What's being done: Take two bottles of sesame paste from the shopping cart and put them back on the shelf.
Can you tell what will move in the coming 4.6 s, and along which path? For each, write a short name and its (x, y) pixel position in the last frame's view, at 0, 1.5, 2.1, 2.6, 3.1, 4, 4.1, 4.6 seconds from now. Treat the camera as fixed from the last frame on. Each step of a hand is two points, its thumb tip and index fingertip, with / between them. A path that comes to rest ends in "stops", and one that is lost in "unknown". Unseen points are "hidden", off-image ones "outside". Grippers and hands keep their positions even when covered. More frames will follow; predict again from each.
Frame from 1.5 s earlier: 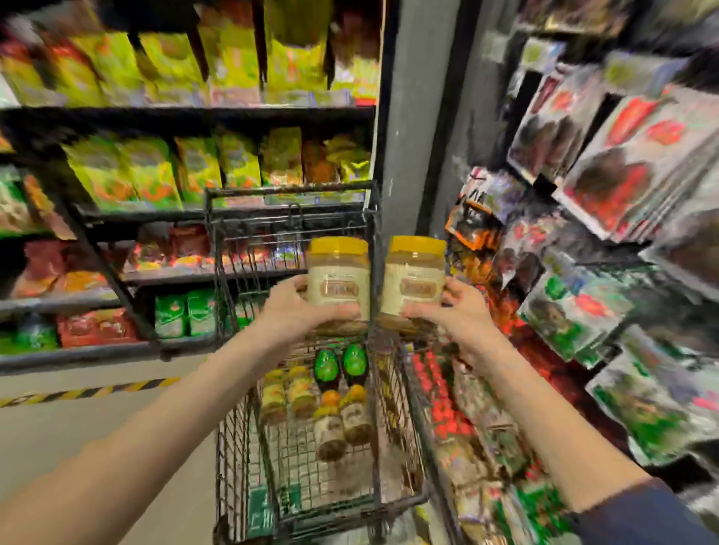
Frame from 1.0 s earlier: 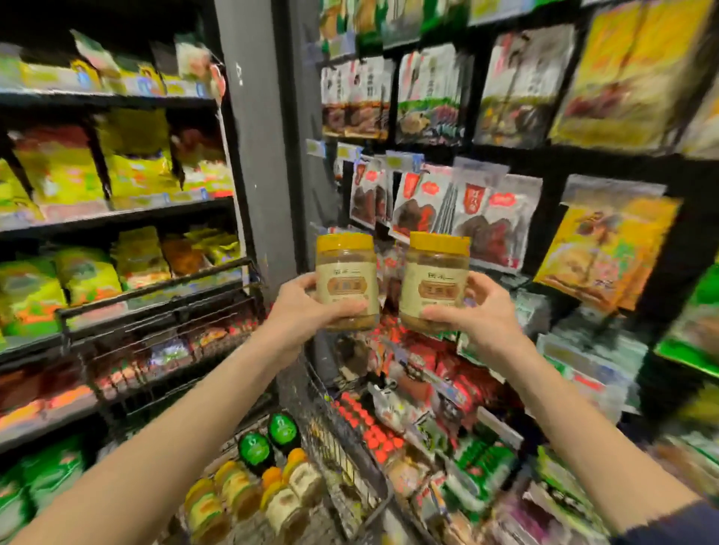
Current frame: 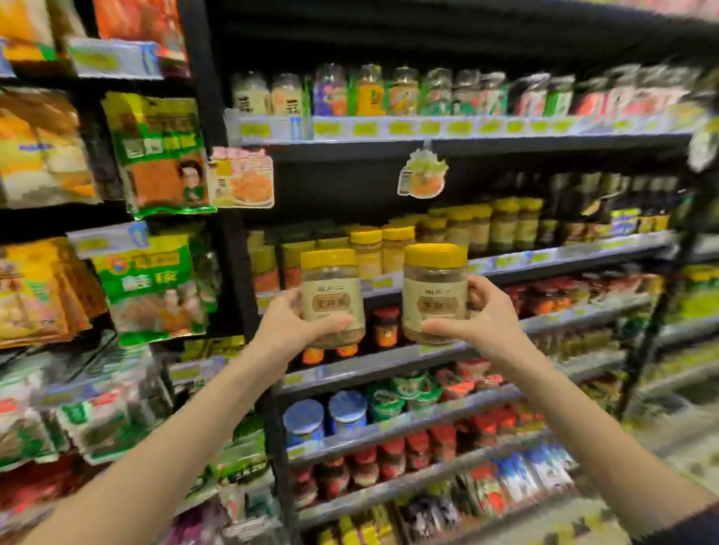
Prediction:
sesame paste jar with pale label: (435, 293) (437, 239) (431, 247) (437, 242) stops
sesame paste jar with pale label: (333, 298) (400, 233) (412, 233) (438, 230) (475, 229) (466, 233) (463, 239) (459, 243)
left hand: (347, 321)/(327, 294) (416, 248)/(392, 228) (430, 246)/(404, 229) (458, 243)/(428, 225) (487, 246)/(463, 224) (443, 283)/(435, 256) (443, 284)/(435, 258) (437, 279)/(429, 264)
right hand: (420, 329)/(440, 288) (431, 258)/(435, 242) (427, 269)/(428, 255) (454, 230)/(446, 211) (482, 223)/(462, 207) (470, 235)/(459, 209) (467, 242)/(457, 217) (465, 249)/(454, 223)

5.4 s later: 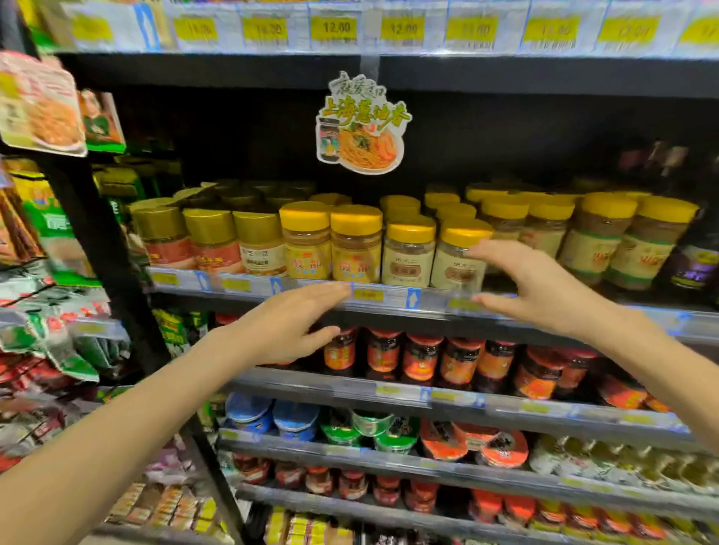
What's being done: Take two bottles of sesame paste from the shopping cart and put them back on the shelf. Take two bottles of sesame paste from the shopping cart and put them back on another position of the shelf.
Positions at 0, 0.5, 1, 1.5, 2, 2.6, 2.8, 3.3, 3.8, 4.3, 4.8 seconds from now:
left hand: (340, 328)/(354, 280) outside outside outside outside outside outside outside outside outside outside
right hand: (468, 301)/(458, 250) (129, 409)/(126, 348) outside outside outside outside outside outside outside outside outside

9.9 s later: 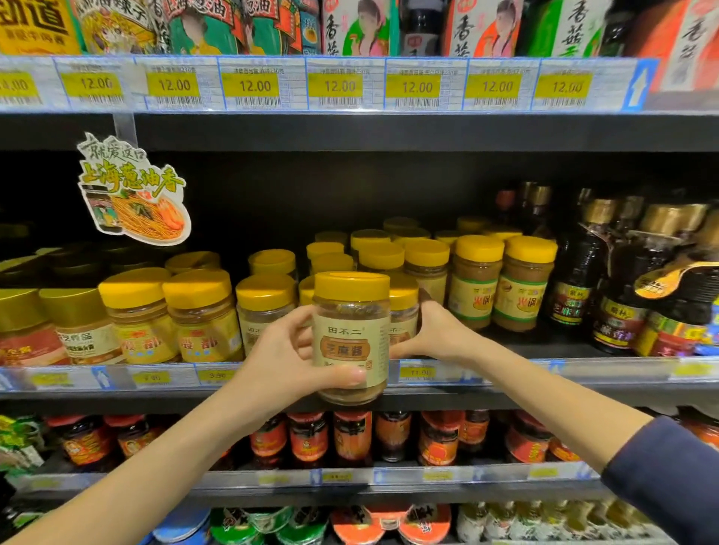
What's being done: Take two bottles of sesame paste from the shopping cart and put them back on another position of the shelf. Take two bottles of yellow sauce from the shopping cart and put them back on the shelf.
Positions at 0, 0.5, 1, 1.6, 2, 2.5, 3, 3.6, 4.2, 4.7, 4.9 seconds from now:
sesame paste jar with pale label: (352, 336) (435, 296) (489, 301) (487, 305) (463, 317) (453, 315) (454, 316) hidden hidden hidden hidden
left hand: (365, 385)/(353, 314) (461, 338)/(421, 272) (508, 342)/(484, 281) (398, 398)/(392, 345) (392, 407)/(382, 348) (380, 399)/(380, 344) (331, 409)/(351, 352) outside unknown
right hand: (379, 355)/(380, 321) (463, 279)/(442, 240) (493, 299)/(480, 248) (490, 316)/(487, 260) (467, 332)/(464, 276) (456, 327)/(453, 272) (474, 363)/(472, 319) (103, 544)/(113, 477) outside outside outside

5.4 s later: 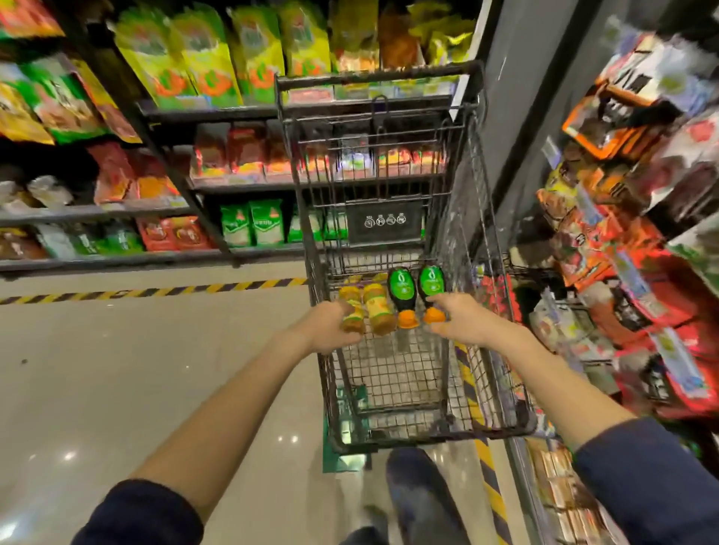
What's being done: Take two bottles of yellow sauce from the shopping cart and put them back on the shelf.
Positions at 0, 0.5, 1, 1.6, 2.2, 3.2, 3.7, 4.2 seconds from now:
yellow sauce jar with yellow-green label: (351, 308) (351, 308) (351, 308) (349, 311) (354, 307) (403, 193) outside hidden
yellow sauce jar with yellow-green label: (379, 308) (379, 308) (379, 308) (374, 308) (379, 303) (461, 206) outside hidden
left hand: (361, 336)/(349, 316) (370, 304)/(361, 304) (362, 317)/(357, 316) (364, 318)/(356, 317) (373, 309)/(362, 311) (414, 221)/(403, 207) outside unknown
right hand: (424, 327)/(428, 295) (397, 293)/(398, 283) (390, 307)/(392, 300) (371, 317)/(376, 317) (374, 314)/(378, 312) (440, 236)/(463, 216) outside unknown

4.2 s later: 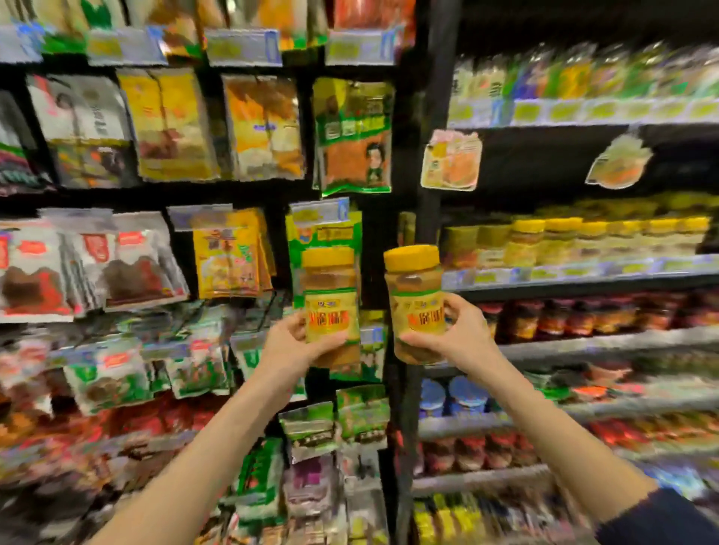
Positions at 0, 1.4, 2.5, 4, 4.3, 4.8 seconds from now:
yellow sauce jar with yellow-green label: (331, 307) outside outside outside stops
yellow sauce jar with yellow-green label: (416, 303) outside outside outside outside outside
left hand: (352, 335)/(338, 313) outside outside outside outside outside
right hand: (406, 337)/(426, 303) outside outside outside outside outside

